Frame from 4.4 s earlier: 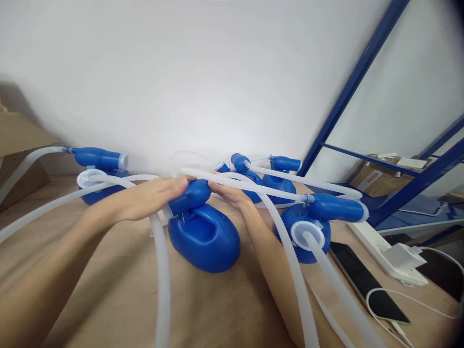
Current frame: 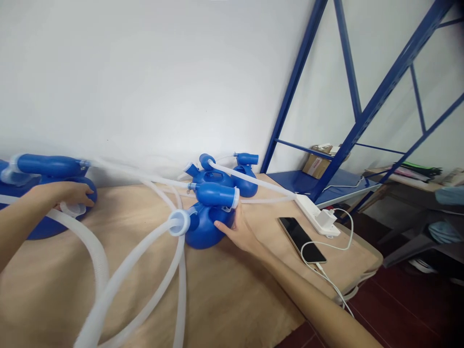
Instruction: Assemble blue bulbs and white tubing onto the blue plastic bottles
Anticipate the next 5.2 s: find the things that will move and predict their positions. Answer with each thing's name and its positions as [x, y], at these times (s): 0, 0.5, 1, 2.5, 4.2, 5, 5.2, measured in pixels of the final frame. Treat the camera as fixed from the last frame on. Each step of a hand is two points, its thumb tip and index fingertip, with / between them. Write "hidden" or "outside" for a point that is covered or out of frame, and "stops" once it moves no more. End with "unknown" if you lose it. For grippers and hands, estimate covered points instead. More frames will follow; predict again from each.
blue plastic bottle with bulb and tube: [62, 198] [68, 206] stops
blue plastic bottle with bulb and tube: [206, 225] [141, 215] hidden [151, 190] stops
blue plastic bottle with bulb and tube: [214, 180] [214, 180] [214, 180] [231, 201] [225, 201] stops
blue bulb with white cap: [247, 159] [247, 159] [247, 159] [247, 159] [253, 164] [255, 167] [259, 167]
right hand: [216, 221]/[236, 190] [151, 215]/[172, 178] unknown

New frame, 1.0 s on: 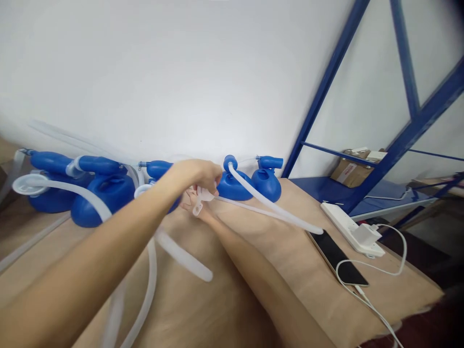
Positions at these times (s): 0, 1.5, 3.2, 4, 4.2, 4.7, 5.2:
blue plastic bottle with bulb and tube: [236, 186] [261, 206] stops
blue bulb with white cap: [270, 162] [270, 162] [277, 168] [279, 171] [284, 171] [301, 145] [257, 160]
left hand: [216, 199]/[211, 190] [205, 181]/[202, 180] [204, 185]/[196, 163] [221, 182]/[225, 171] [218, 182]/[223, 170] [219, 151]/[218, 149] [263, 165]/[264, 154]

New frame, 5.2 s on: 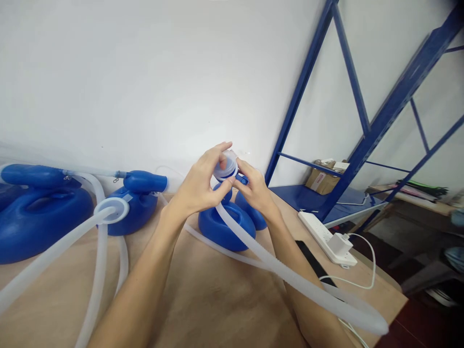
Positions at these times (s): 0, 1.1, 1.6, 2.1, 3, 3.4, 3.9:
blue bulb with white cap: [229, 171] [247, 169] [244, 169] [237, 174] [228, 171] stops
left hand: [232, 176]/[234, 164] [259, 182]/[260, 134] [259, 178]/[264, 154] [232, 175]/[240, 167] [230, 173]/[223, 179] [225, 181]/[221, 185] [228, 178]/[226, 182]
right hand: [227, 179]/[223, 158] [248, 193]/[246, 154] [240, 185]/[242, 158] [231, 179]/[228, 160] [235, 182]/[226, 159] [230, 184]/[228, 162] [232, 181]/[231, 161]

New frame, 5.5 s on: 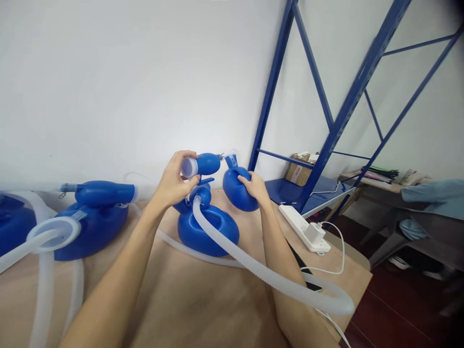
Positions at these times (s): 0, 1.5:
blue plastic bottle with handle: [240, 188] [248, 202]
blue bulb with white cap: [203, 164] [253, 179]
left hand: [200, 177]/[198, 157] [181, 223]/[180, 199]
right hand: [238, 176]/[241, 175] [250, 187]/[255, 187]

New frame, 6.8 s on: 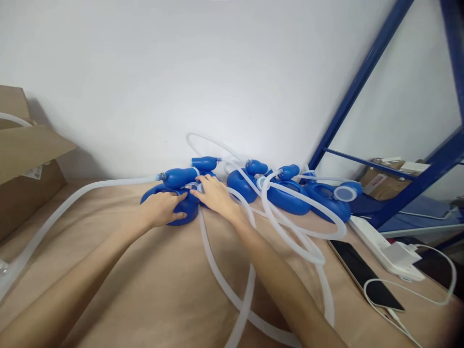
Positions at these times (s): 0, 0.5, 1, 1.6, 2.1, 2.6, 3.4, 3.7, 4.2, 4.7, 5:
blue plastic bottle with handle: [170, 207] [165, 214] [165, 215] [162, 216] [163, 216] [163, 214] [165, 206] stops
white corrugated tube: [69, 201] [48, 217] [49, 240] [49, 241] [52, 239] [50, 234] [51, 199] [49, 203] [40, 208] [70, 229] [70, 229]
left hand: [184, 212]/[186, 193] [181, 185]/[178, 166] [170, 193]/[173, 187] [168, 195]/[169, 191] [169, 195]/[166, 190] [167, 187]/[159, 186] [159, 176]/[156, 177] [153, 172]/[152, 178] [146, 172]/[144, 177] [173, 183]/[165, 175] [170, 183]/[168, 175]
right hand: [191, 191]/[195, 180] [195, 198]/[188, 191] [195, 201]/[193, 199] [195, 204]/[197, 203] [195, 205]/[193, 203] [192, 202]/[192, 206] [175, 188]/[179, 171] [175, 188]/[178, 171] [175, 188]/[178, 172] [188, 173]/[184, 172] [188, 171]/[191, 177]

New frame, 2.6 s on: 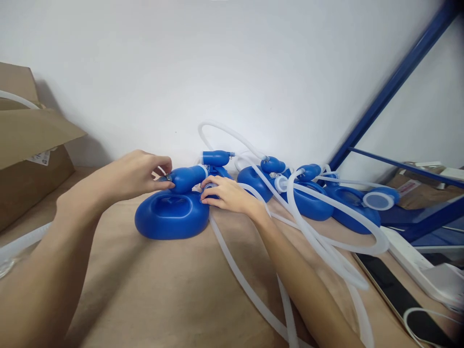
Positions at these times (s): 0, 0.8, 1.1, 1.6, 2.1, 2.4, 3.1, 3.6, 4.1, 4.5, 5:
blue bulb with white cap: [187, 178] [185, 174] [184, 175] [183, 176] [187, 175] [187, 176] [195, 174] [210, 152] [194, 166] [182, 160] [168, 152]
white corrugated tube: [29, 238] [31, 191] [28, 198] [13, 205] [52, 234] [52, 234] [52, 234] [52, 234] [52, 234] [52, 234] hidden
left hand: [177, 181]/[168, 179] [168, 169]/[165, 170] [162, 164]/[160, 170] [153, 164]/[151, 168] [183, 178]/[173, 168] [179, 177]/[177, 168] [188, 177]/[171, 186] [163, 162]/[156, 160] [204, 182]/[193, 156] [199, 177]/[186, 153] [187, 164]/[177, 156]
right hand: [202, 199]/[202, 203] [185, 183]/[189, 164] [184, 183]/[188, 165] [184, 183]/[188, 165] [199, 167]/[194, 165] [199, 165]/[202, 172] [203, 166]/[211, 163] [226, 138]/[224, 133] [205, 144]/[199, 151] [214, 141]/[212, 131] [196, 161]/[196, 156]

